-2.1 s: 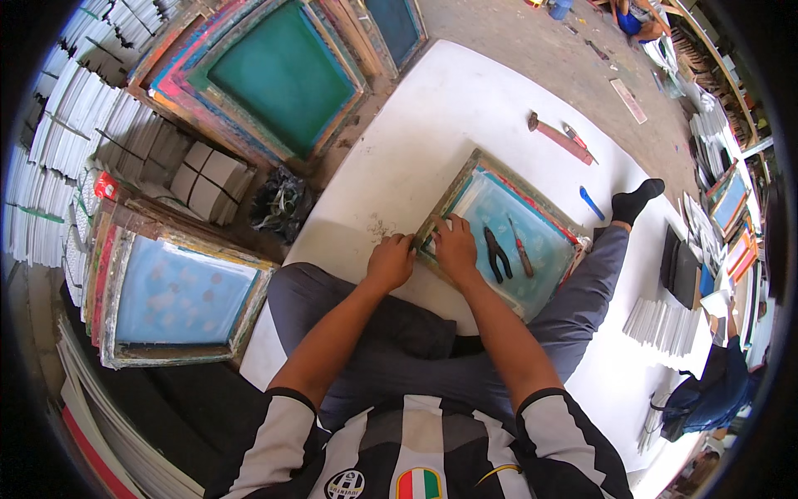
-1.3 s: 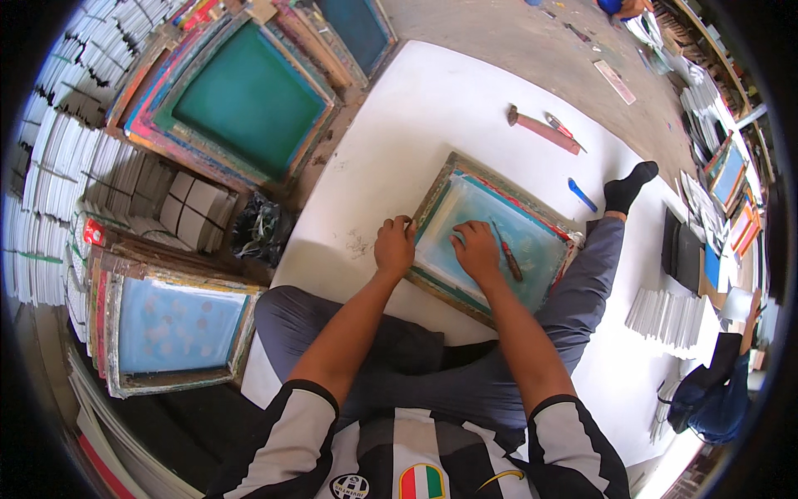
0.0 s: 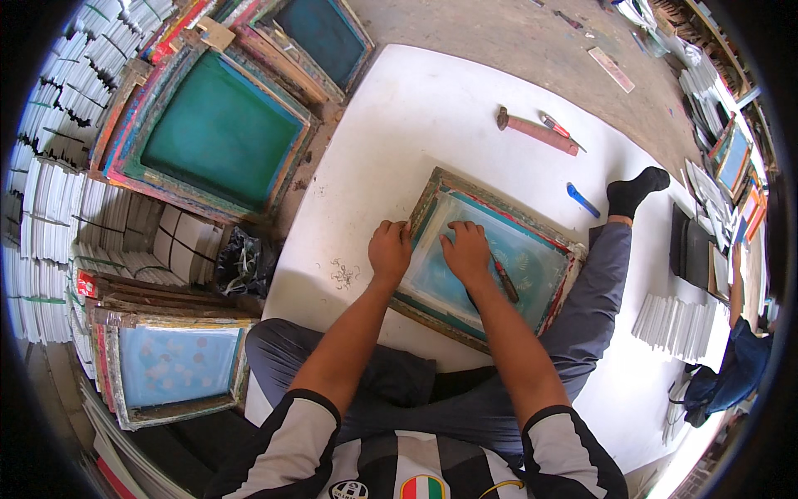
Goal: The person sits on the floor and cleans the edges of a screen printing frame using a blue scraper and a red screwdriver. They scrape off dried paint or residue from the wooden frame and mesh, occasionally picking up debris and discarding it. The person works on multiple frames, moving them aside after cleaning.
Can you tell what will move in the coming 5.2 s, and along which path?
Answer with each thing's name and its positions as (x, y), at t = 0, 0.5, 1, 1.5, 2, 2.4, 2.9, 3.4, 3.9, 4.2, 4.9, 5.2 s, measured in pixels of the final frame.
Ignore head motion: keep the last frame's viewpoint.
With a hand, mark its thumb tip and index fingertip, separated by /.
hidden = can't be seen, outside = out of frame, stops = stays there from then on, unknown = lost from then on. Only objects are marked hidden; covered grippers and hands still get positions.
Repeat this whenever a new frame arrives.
blue scraper knife: (582, 200) (582, 200) (582, 200) (582, 200) (582, 200) (582, 200) (582, 200) (582, 200) (570, 205) (569, 188) (408, 301) (406, 299)
thin paint-stained edging strip: (407, 230) (393, 231) (355, 253) (369, 257) (388, 279) (386, 282) (386, 272) (383, 248) (380, 247) (379, 247) (400, 244) (404, 254)
left hand: (409, 227)/(404, 225) (395, 225)/(395, 239) (354, 238)/(360, 253) (365, 244)/(371, 255) (389, 292)/(383, 276) (385, 288)/(379, 273) (393, 281)/(388, 261) (380, 271)/(377, 269) (382, 274)/(377, 276) (383, 268)/(380, 272) (399, 263)/(394, 260) (403, 263)/(399, 259)
right hand: (443, 238)/(451, 226) (473, 228)/(484, 216) (470, 241)/(480, 229) (391, 284)/(393, 270) (398, 252)/(393, 271) (398, 259)/(394, 281) (421, 251)/(423, 257) (530, 223)/(541, 216) (566, 195)/(573, 201) (566, 196)/(572, 190) (425, 311)/(426, 296) (421, 308)/(422, 289)

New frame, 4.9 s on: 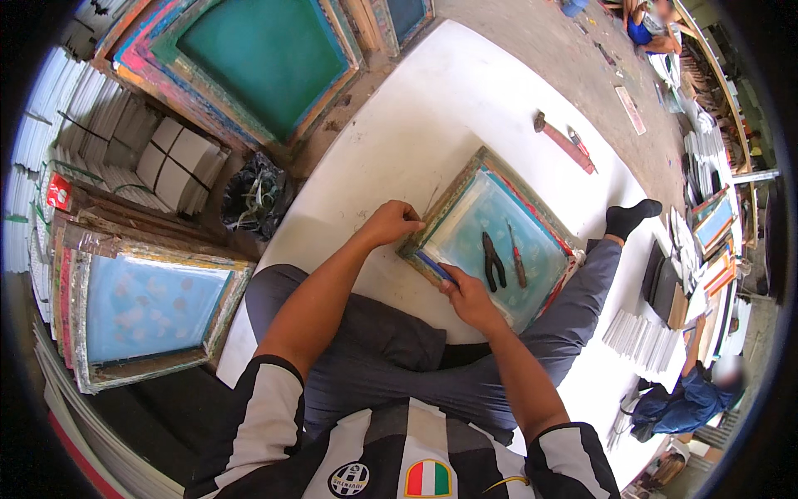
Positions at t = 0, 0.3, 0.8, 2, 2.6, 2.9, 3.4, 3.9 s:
blue scraper knife: (435, 267) (436, 264) (433, 255) (439, 249) (476, 232) (495, 230) (465, 224) (470, 218)
thin paint-stained edging strip: (425, 210) (427, 220) (428, 223) (244, 155) hidden hidden hidden hidden
left hand: (422, 228)/(414, 224) (427, 229)/(419, 224) (430, 229)/(421, 225) (256, 175)/(245, 177) (377, 206)/(362, 191) (424, 237)/(410, 221) (419, 240)/(396, 231) (425, 223)/(412, 224)
right hand: (443, 281)/(443, 266) (440, 277)/(443, 258) (442, 270)/(443, 251) (437, 256)/(440, 239) (473, 236)/(478, 235) (491, 240)/(492, 241) (465, 235)/(467, 234) (470, 229)/(476, 227)

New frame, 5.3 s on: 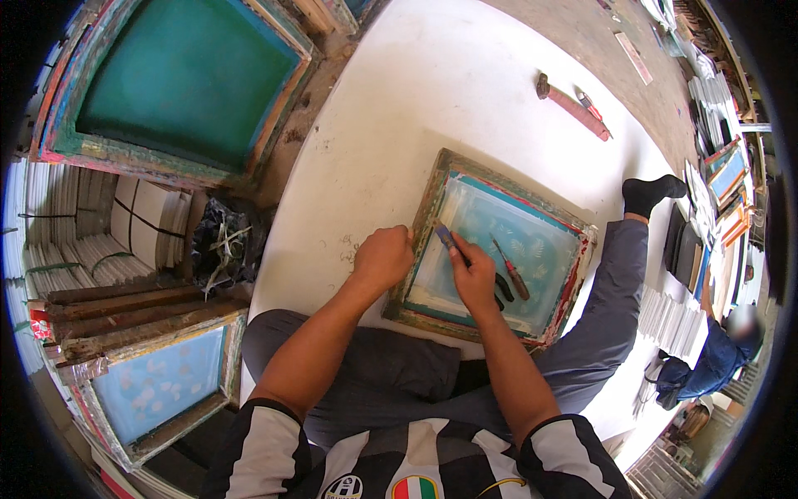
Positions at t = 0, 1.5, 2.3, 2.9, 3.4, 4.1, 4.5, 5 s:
blue scraper knife: (448, 241) (473, 229) (484, 236) (492, 240) (492, 240) (480, 220) (456, 194) (453, 202)
thin paint-stained edging strip: hidden hidden (430, 210) (468, 178) (434, 195) (416, 156) (410, 159) (410, 164)
left hand: (410, 234)/(400, 245) (430, 235)/(408, 225) (432, 257)/(410, 236) (433, 252)/(408, 236) (434, 213)/(426, 176) (426, 158)/(422, 166) (419, 157)/(420, 169) (421, 160)/(422, 173)
right hand: (450, 251)/(454, 235) (474, 244)/(482, 238) (439, 211)/(435, 206) (473, 148)/(467, 152) (438, 198)/(440, 192) (479, 231)/(493, 220) (461, 203)/(464, 199) (459, 211)/(461, 207)

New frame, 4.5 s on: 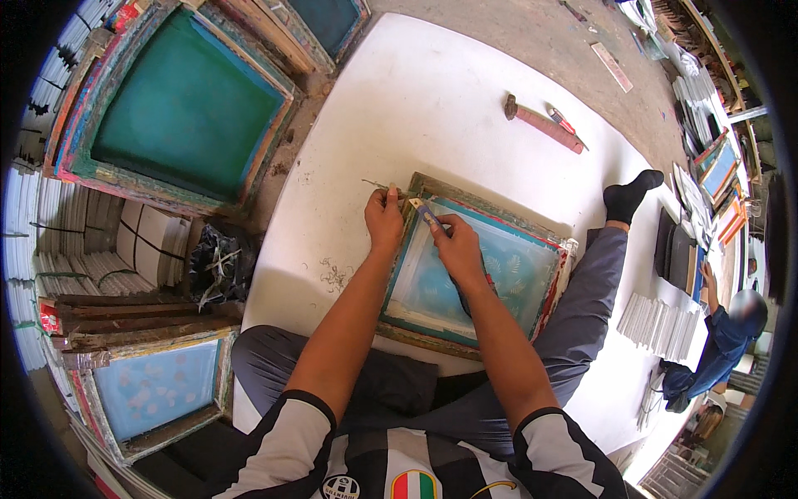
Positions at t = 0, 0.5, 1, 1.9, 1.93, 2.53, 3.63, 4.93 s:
blue scraper knife: (430, 218) (427, 226) (425, 236) (440, 203) (440, 203) (434, 200) (445, 211) (424, 213)
thin paint-stained edging strip: (385, 187) (384, 192) (384, 194) (397, 210) (397, 210) (396, 210) (378, 205) (366, 214)
left hand: (393, 185)/(395, 197) (394, 188)/(397, 200) (390, 188)/(393, 199) (399, 208)/(397, 210) (399, 208)/(397, 210) (403, 210)/(399, 211) (373, 198)/(380, 205) (361, 209)/(368, 212)
right hand: (434, 226)/(438, 223) (433, 234)/(436, 230) (432, 240)/(436, 231) (444, 210)/(443, 196) (444, 210)/(443, 196) (444, 209)/(442, 196) (440, 222)/(445, 209) (429, 220)/(433, 210)

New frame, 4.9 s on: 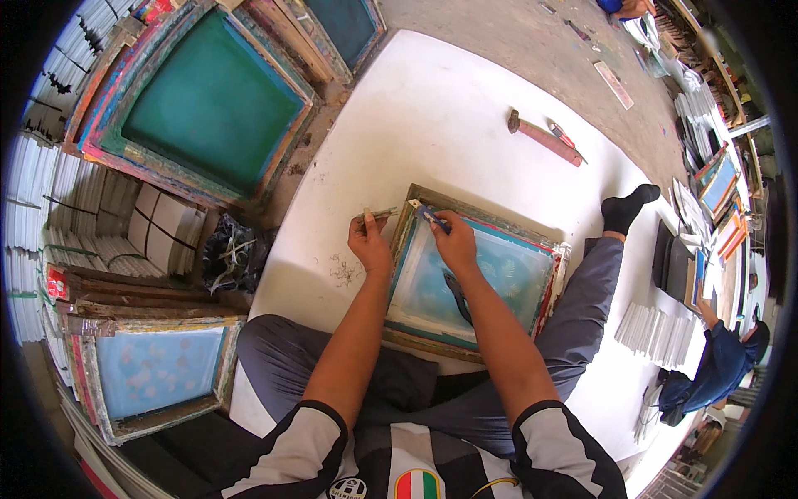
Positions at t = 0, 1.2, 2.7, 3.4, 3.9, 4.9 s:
blue scraper knife: (431, 217) (453, 171) stops
thin paint-stained edging strip: (377, 215) (239, 246) hidden hidden hidden hidden
left hand: (372, 210)/(379, 213) (244, 248)/(235, 244) (313, 263)/(309, 245) (327, 282)/(332, 246) (328, 280)/(340, 247) (329, 269)/(333, 244)
right hand: (436, 224)/(440, 215) (420, 195)/(422, 179) (340, 301)/(341, 266) (341, 307)/(359, 271) (343, 310)/(343, 279) (344, 262)/(352, 238)

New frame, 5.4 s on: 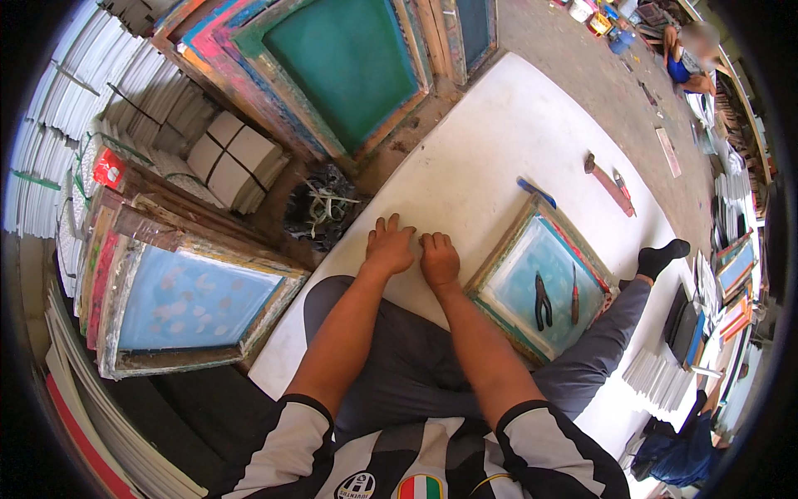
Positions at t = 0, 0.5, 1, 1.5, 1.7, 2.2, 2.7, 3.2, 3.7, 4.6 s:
small pile of staples and scraps: (421, 241) (436, 231) (352, 194) (339, 204) hidden hidden hidden hidden hidden hidden
left hand: (405, 249)/(411, 229) (403, 224)/(396, 215) (342, 218)/(357, 224) (343, 219)/(358, 222) (345, 216)/(359, 217) (417, 256)/(423, 229) (419, 252)/(429, 226) (413, 247)/(417, 231) (413, 246)/(417, 233) (381, 210)/(380, 206)
right hand: (423, 243)/(425, 238) (432, 227)/(436, 227) (346, 193)/(350, 197) (338, 200)/(337, 197) (370, 201)/(363, 188) (414, 280)/(443, 253) (422, 264)/(441, 236) (428, 254)/(436, 233) (430, 246)/(431, 241) (421, 210)/(425, 208)

